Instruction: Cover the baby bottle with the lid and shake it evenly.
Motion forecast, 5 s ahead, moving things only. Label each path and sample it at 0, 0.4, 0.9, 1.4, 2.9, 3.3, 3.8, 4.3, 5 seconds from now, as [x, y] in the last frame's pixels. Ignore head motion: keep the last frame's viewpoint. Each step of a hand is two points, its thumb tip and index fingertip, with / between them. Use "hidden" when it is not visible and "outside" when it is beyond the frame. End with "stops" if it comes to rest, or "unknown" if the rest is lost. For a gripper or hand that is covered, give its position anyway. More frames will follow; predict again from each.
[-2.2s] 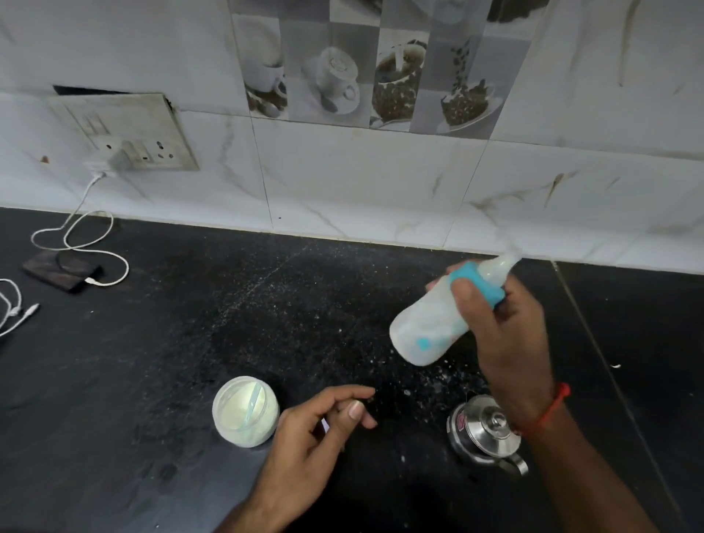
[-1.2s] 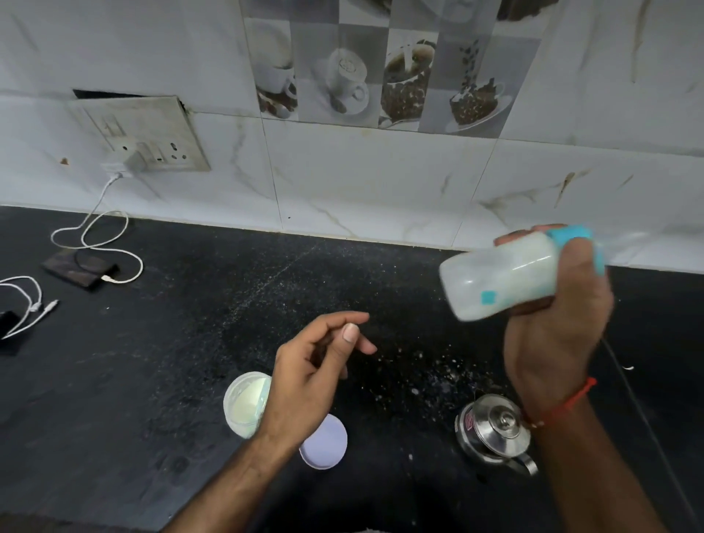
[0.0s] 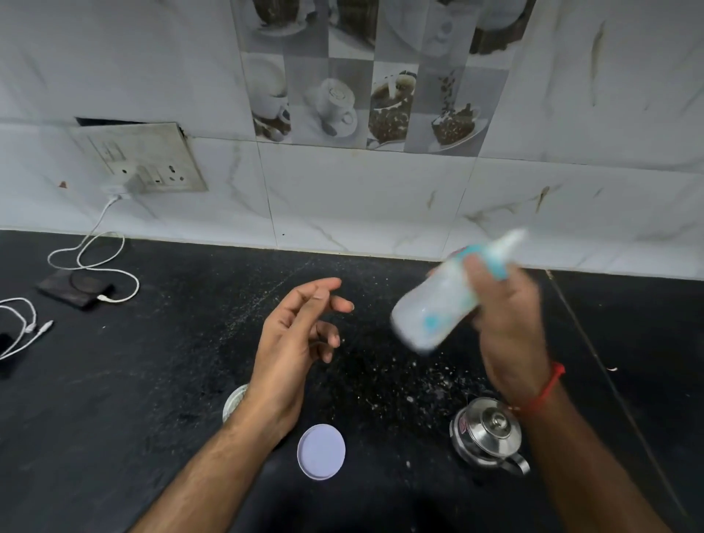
baby bottle with blue collar: [451, 295] [489, 278] [438, 286] [454, 279] [440, 205] [442, 215] [436, 220] [448, 226] [435, 232]
left hand: [324, 295]/[339, 285] [314, 305]/[330, 293] [313, 299]/[327, 288] [320, 290]/[334, 282] [337, 297]/[350, 288] [336, 298]/[349, 288] [337, 299]/[349, 288] [341, 295]/[355, 286] [337, 298]/[350, 288]
right hand: [477, 257]/[457, 258] [518, 251]/[493, 248] [434, 266]/[440, 257] [452, 260]/[458, 254] [433, 154]/[429, 175] [447, 150]/[432, 173] [470, 161]/[433, 188] [494, 161]/[446, 180] [434, 185]/[432, 197]

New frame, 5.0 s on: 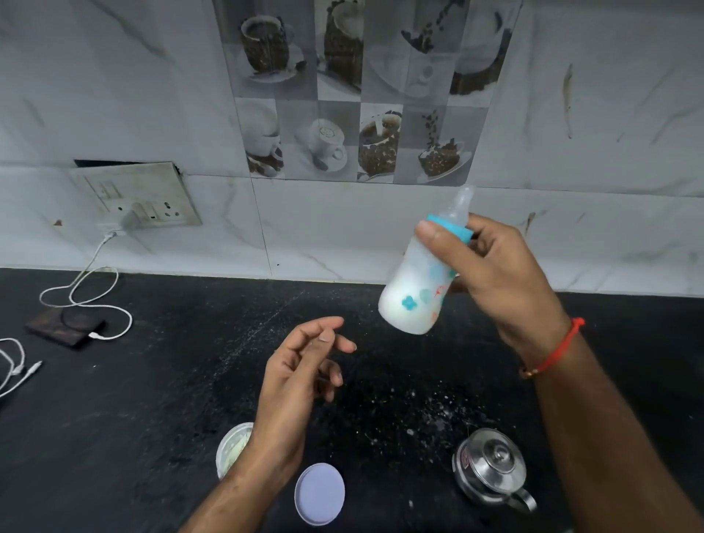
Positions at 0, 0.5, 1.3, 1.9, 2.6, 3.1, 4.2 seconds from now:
baby bottle with blue collar: [425, 269] [429, 270] [427, 276] [438, 248] [418, 278] [415, 270] [420, 262]
right hand: [421, 226]/[420, 234] [436, 219]/[418, 231] [425, 228]/[413, 247] [471, 199]/[430, 196] [410, 244]/[406, 244] [404, 236]/[405, 232] [427, 236]/[416, 223]

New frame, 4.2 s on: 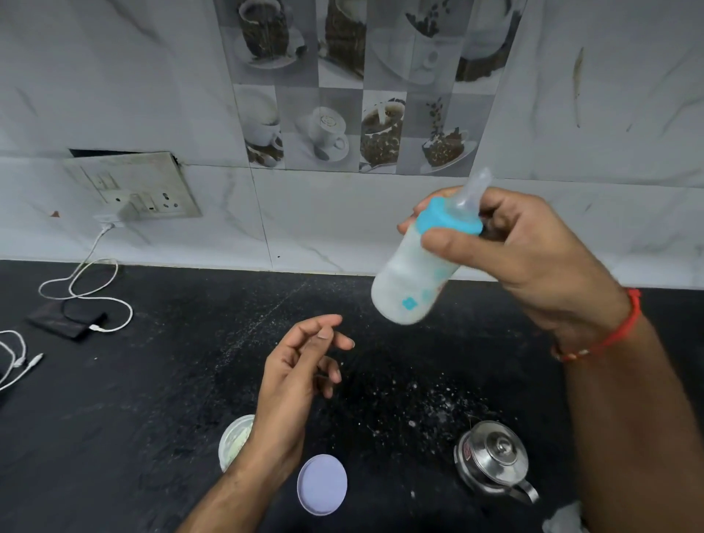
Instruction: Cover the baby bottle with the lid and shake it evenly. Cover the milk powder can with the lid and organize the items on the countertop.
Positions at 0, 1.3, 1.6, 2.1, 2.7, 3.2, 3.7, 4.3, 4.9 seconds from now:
baby bottle with blue collar: [427, 255] [453, 213] [438, 233] [416, 255] [383, 299] [372, 354] stops
round lavender lid: [322, 485] [322, 485] [322, 485] [322, 485] [322, 485] [322, 485] [322, 485] [312, 490] [247, 431]
clear milk powder jar: [235, 442] [235, 442] [235, 442] [235, 442] [235, 442] [235, 442] [235, 442] [235, 442] [235, 467]
left hand: [328, 333]/[340, 322] [331, 335]/[344, 323] [333, 336]/[347, 323] [337, 336]/[349, 323] [323, 341]/[334, 330] [310, 350]/[321, 340] [309, 346]/[320, 336] [259, 373]/[271, 362] [230, 478]/[216, 409]
right hand: [434, 228]/[422, 214] [465, 149]/[449, 158] [441, 185]/[428, 187] [425, 205]/[409, 204] [361, 290]/[382, 271] [360, 358]/[370, 333] [376, 345]/[387, 305] outside/[300, 460] [258, 439]/[268, 389]

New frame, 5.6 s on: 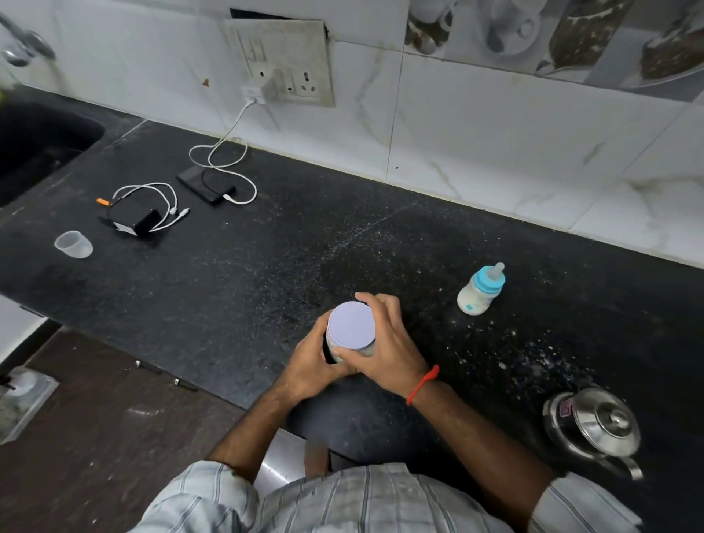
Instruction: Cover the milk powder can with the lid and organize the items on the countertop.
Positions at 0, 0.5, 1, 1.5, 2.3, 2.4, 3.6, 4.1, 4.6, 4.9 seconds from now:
round lavender lid: [351, 324] [353, 321] [353, 325] [352, 323] [349, 327] [348, 327] [361, 314] [396, 332] [373, 323] [372, 346]
clear milk powder jar: [350, 343] [353, 340] [352, 342] [348, 342] [350, 344] [349, 344] [352, 330] [379, 346] [363, 348] [365, 367]
left hand: [365, 366]/[346, 309] [366, 365]/[343, 307] [366, 366]/[346, 311] [363, 366]/[342, 310] [364, 367]/[343, 310] [364, 367]/[343, 310] [369, 354]/[346, 298] [392, 375]/[382, 310] [389, 373]/[373, 305] [357, 389]/[361, 331]
right hand: [335, 353]/[357, 295] [378, 323]/[380, 315] [367, 347]/[330, 307] [346, 347]/[355, 298] [355, 356]/[345, 304] [356, 354]/[343, 300] [360, 340]/[349, 285] [362, 316]/[381, 283] [341, 336]/[373, 291] [359, 382]/[342, 313]

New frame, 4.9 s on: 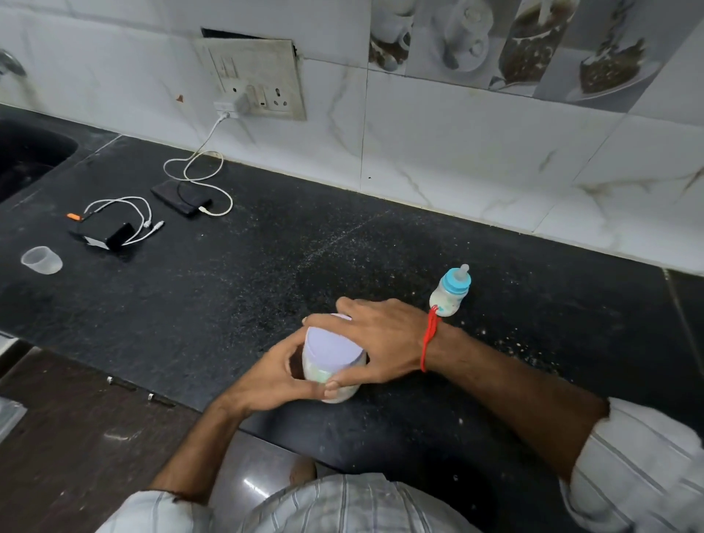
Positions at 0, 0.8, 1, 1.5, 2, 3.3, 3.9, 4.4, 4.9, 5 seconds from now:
baby bottle with blue collar: [450, 291] [450, 291] [450, 291] [450, 291] [450, 291] [450, 291] [407, 276] [379, 275] stops
round lavender lid: [333, 344] [350, 332] [363, 333] [355, 304] [349, 295] [324, 265] [329, 254] stops
clear milk powder jar: [332, 368] [341, 350] [353, 357] [343, 326] [340, 315] [322, 285] [330, 271] stops
left hand: [329, 392]/[333, 335] [362, 384]/[349, 319] [361, 381]/[359, 321] [374, 346]/[359, 297] [365, 339]/[336, 281] [342, 302]/[307, 263] [345, 289]/[313, 250] stops
right hand: [327, 383]/[311, 317] [329, 361]/[350, 305] [349, 362]/[348, 309] [322, 319]/[372, 291] [366, 309]/[361, 252] [454, 294]/[478, 287] [397, 290]/[412, 262] [391, 298]/[413, 257] [521, 383]/[576, 330] [528, 414]/[584, 358]

